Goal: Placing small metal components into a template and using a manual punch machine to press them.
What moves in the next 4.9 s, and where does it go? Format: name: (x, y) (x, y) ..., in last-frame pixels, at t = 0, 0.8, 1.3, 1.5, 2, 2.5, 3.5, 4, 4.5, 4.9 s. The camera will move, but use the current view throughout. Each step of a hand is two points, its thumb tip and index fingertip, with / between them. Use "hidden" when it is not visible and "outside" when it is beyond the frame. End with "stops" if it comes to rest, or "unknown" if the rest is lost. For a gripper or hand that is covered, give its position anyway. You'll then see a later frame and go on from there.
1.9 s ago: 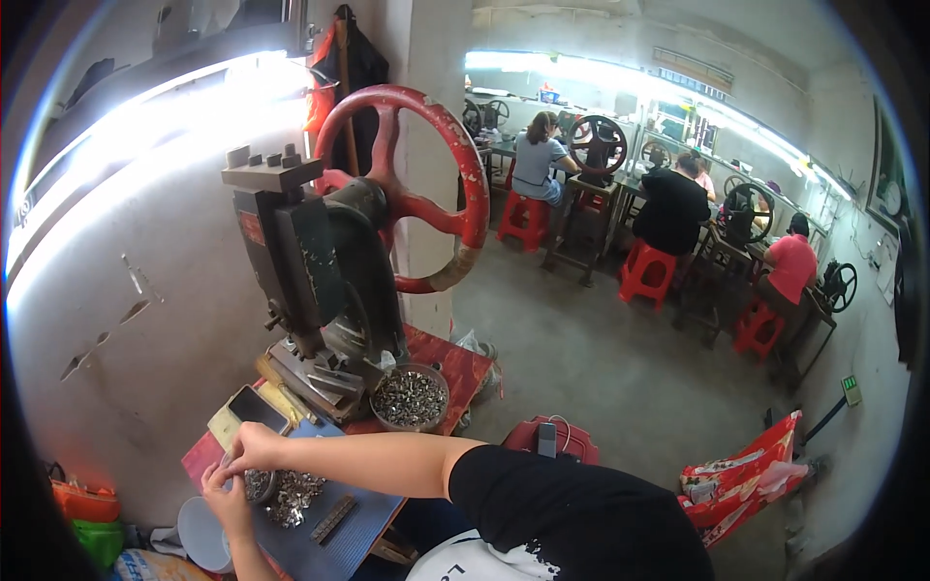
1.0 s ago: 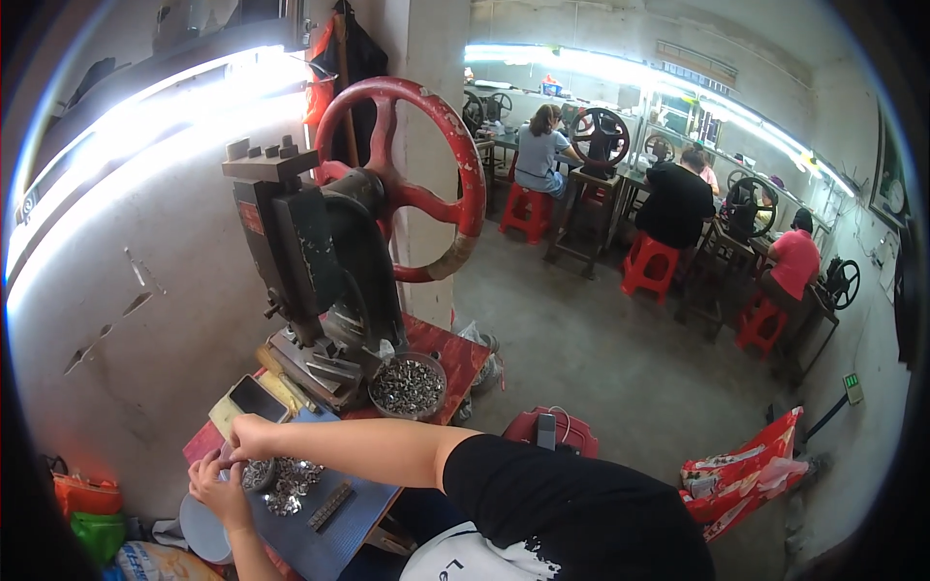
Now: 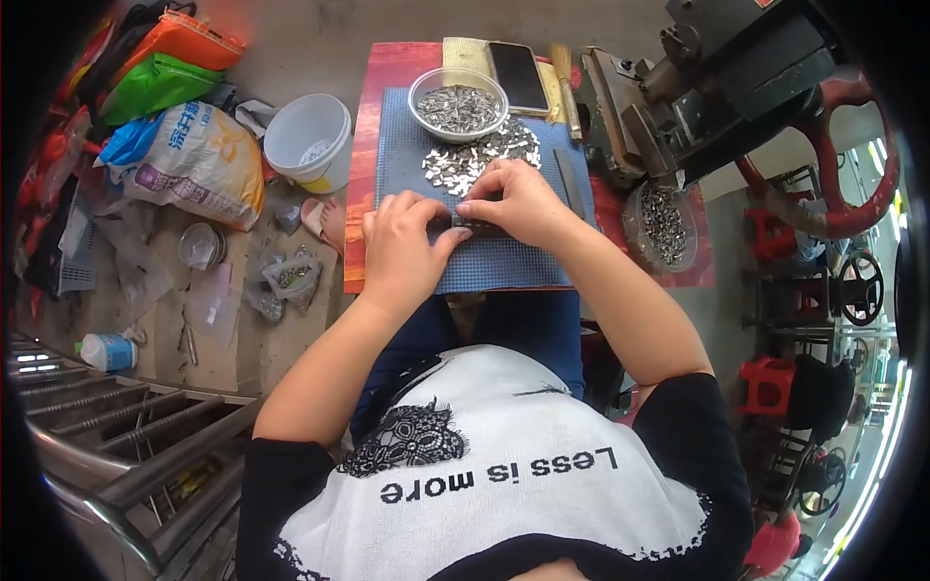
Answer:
slotted metal template bar: (465, 222) (465, 221) (477, 224) (479, 225) (488, 225) (492, 226) (486, 227) (484, 231) (563, 174) (639, 138)
flat grey metal cover strip: (568, 180) (568, 180) (568, 180) (568, 180) (568, 180) (568, 180) (513, 213) (486, 223) (566, 167) (637, 134)
left hand: (465, 234)/(444, 222) (465, 234)/(446, 221) (464, 235)/(446, 223) (463, 234)/(445, 223) (462, 235)/(443, 222) (461, 236)/(445, 223) (454, 221)/(449, 220) (462, 226)/(450, 221) (540, 192)/(526, 137) (651, 182)/(622, 88)
right hand: (461, 214)/(470, 204) (476, 220)/(480, 208) (489, 222)/(494, 209) (496, 222)/(501, 210) (514, 227)/(519, 214) (530, 220)/(535, 213) (538, 225)/(537, 203) (513, 239)/(509, 218) (582, 194)/(588, 176) (653, 145)/(662, 141)

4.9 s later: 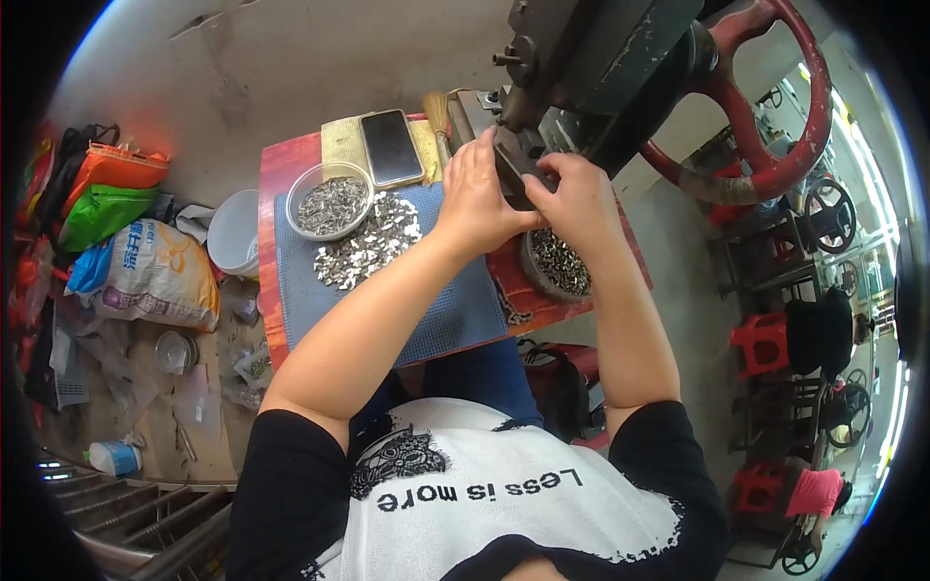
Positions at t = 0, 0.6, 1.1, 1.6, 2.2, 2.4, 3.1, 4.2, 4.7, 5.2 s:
slotted metal template bar: (513, 174) (519, 175) (514, 167) (516, 147) (516, 172) (515, 172) (519, 171) (590, 220) (380, 307) (396, 310)
flat grey metal cover strip: (507, 171) (518, 174) (512, 164) (515, 144) (517, 172) (518, 172) (522, 172) (468, 254) (418, 247) (418, 247)
red punch press handwheel: (734, 90) (734, 90) (732, 88) (742, 103) (735, 94) (733, 95) (729, 112) stops
left hand: (541, 213)/(486, 126) (543, 215)/(483, 122) (535, 202)/(466, 108) (528, 178)/(472, 88) (538, 211)/(463, 116) (540, 213)/(465, 119) (540, 213)/(468, 117) (460, 277)/(441, 207) (374, 313)/(364, 294) (348, 289)/(343, 279)
right hand: (527, 177)/(540, 167) (548, 148)/(552, 154) (740, 157)/(772, 169) (757, 155)/(773, 159) (732, 162)/(751, 168) (725, 164)/(744, 170) (553, 169)/(548, 150) (597, 212)/(577, 218) (399, 314)/(400, 293) (428, 264)/(428, 254)

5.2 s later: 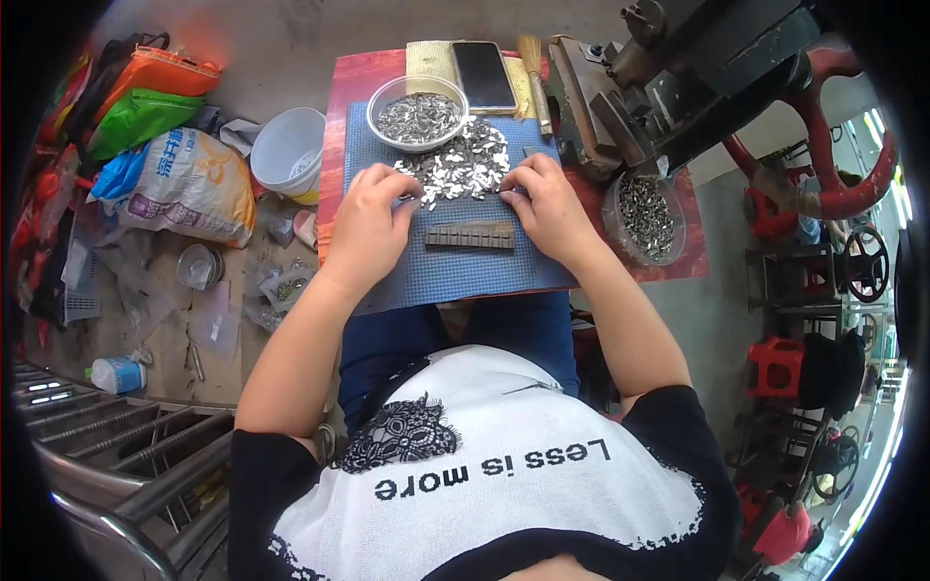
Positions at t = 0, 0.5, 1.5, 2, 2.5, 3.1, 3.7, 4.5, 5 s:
left hand: (420, 207)/(417, 196) (431, 209)/(426, 202) (465, 201)/(467, 191) (448, 197)/(445, 186) (439, 235)/(434, 224) (466, 199)/(461, 193) (447, 223)/(444, 215) (443, 237)/(440, 225) (424, 200)/(404, 181)
right hand: (508, 198)/(510, 188) (506, 240)/(512, 231) (513, 204)/(510, 193) (498, 238)/(496, 228) (485, 195)/(490, 190) (498, 214)/(501, 204) (484, 199)/(488, 191) (478, 239)/(476, 227) (489, 195)/(493, 165)

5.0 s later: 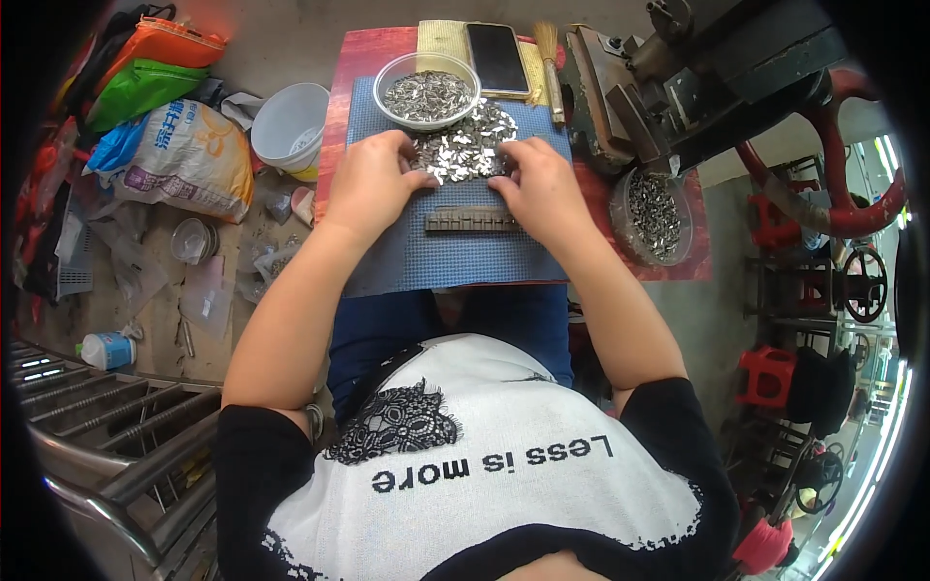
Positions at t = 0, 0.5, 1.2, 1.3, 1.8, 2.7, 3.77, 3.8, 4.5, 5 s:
bunch of small metal pins: hidden hidden hidden hidden hidden (436, 86) (423, 80) (424, 79) (422, 67) (428, 66)
left hand: (427, 181)/(407, 160) (438, 232)/(428, 204) (438, 183)/(444, 174) (437, 187)/(444, 177) (435, 206)/(429, 185) (433, 111)/(435, 90) (427, 95)/(430, 81) (426, 93)/(430, 78) (434, 88)/(424, 80) (436, 90)/(422, 82)
right hand: (495, 180)/(501, 149) (445, 175)/(441, 161) (466, 192)/(465, 180) (474, 197)/(473, 184) (481, 211)/(478, 198) (517, 203)/(515, 194) (423, 79)/(442, 85) (422, 79)/(442, 85) (427, 71)/(435, 78) (426, 66)/(434, 78)

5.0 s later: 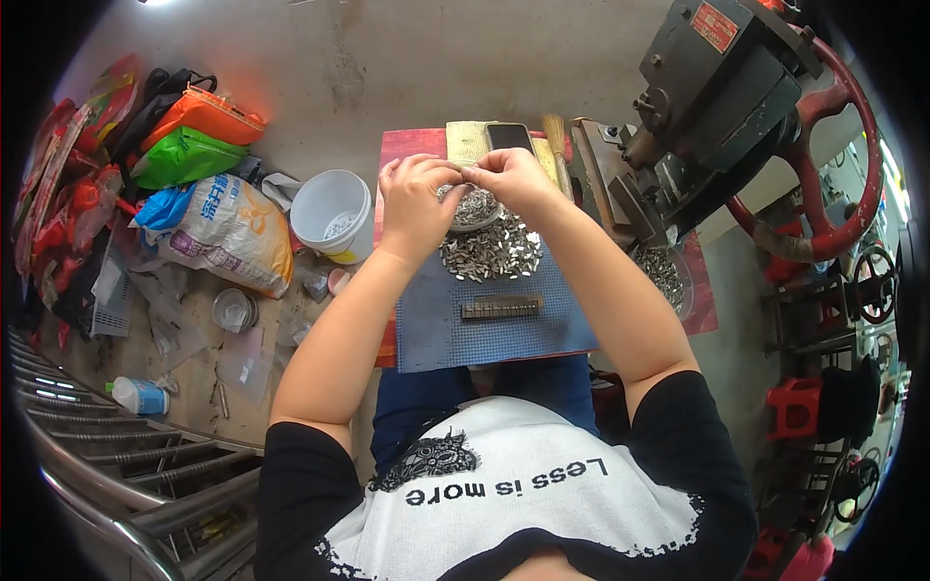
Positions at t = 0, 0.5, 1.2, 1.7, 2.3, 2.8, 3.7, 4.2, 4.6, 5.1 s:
slotted metal template bar: (498, 308) (498, 308) (475, 306) (475, 306) (479, 305) (490, 304) (500, 304) (500, 304) (487, 307) (489, 314)
flat grey metal cover strip: (554, 263) (554, 263) (554, 263) (554, 263) (554, 263) (554, 263) (556, 255) (556, 251) (486, 311) (495, 317)
bunch of small metal pins: (461, 170) (471, 271) (473, 294) (473, 295) (488, 293) (517, 292) (495, 190) hidden hidden hidden
left hand: (469, 191)/(457, 184) (442, 256)/(435, 244) (473, 311)/(458, 301) (473, 313)/(459, 303) (455, 307)/(451, 298) (448, 299)/(447, 295) (452, 189)/(447, 181) (454, 281)/(451, 273) (462, 303)/(458, 300) (470, 320)/(459, 302)
right hand: (459, 170)/(466, 179) (468, 272)/(475, 270) (475, 297)/(479, 287) (479, 296)/(487, 287) (493, 297)/(496, 287) (519, 299)/(521, 288) (501, 202)/(502, 199) (562, 264)/(569, 256) (517, 311)/(511, 293) (518, 322)/(514, 303)

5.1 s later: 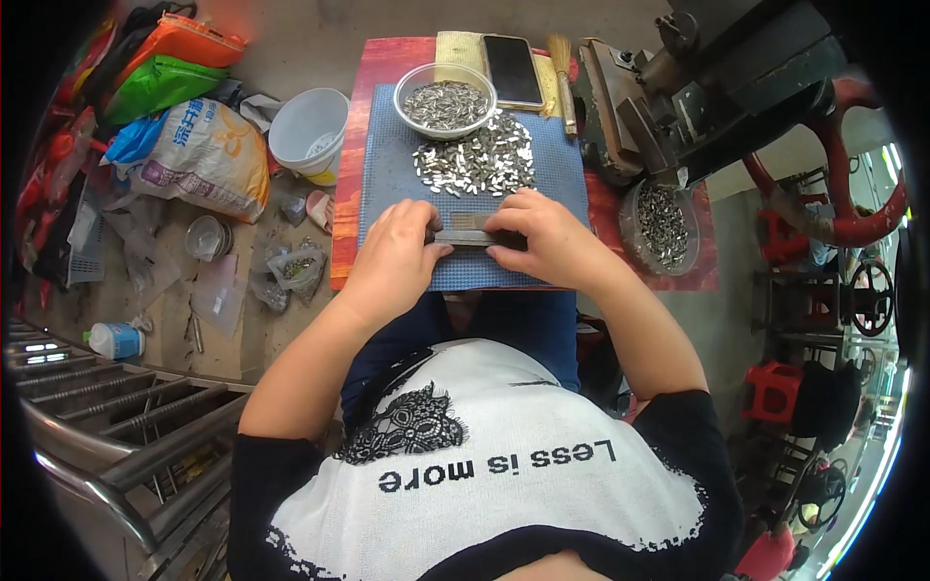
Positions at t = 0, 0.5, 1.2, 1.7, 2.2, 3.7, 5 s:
slotted metal template bar: (465, 238) (634, 133) (638, 133) (630, 124) (633, 113) (678, 183) (483, 230)
flat grey metal cover strip: (465, 234) (651, 128) (660, 128) (655, 116) (654, 106) (710, 208) hidden
red punch press handwheel: (821, 160) (821, 160) (821, 160) (828, 133) (837, 151) (829, 151) (829, 151)
left hand: (443, 243)/(431, 223) (638, 178)/(615, 72) (652, 179)/(619, 72) (639, 166)/(600, 55) (639, 143)/(607, 42) (631, 249)/(658, 144) (453, 215)/(454, 201)
right hand: (498, 249)/(495, 227) (659, 142)/(669, 137) (676, 114)/(675, 127) (830, 196)/(855, 217) (850, 197)/(862, 208) (679, 205)/(679, 204) (500, 196)/(504, 185)

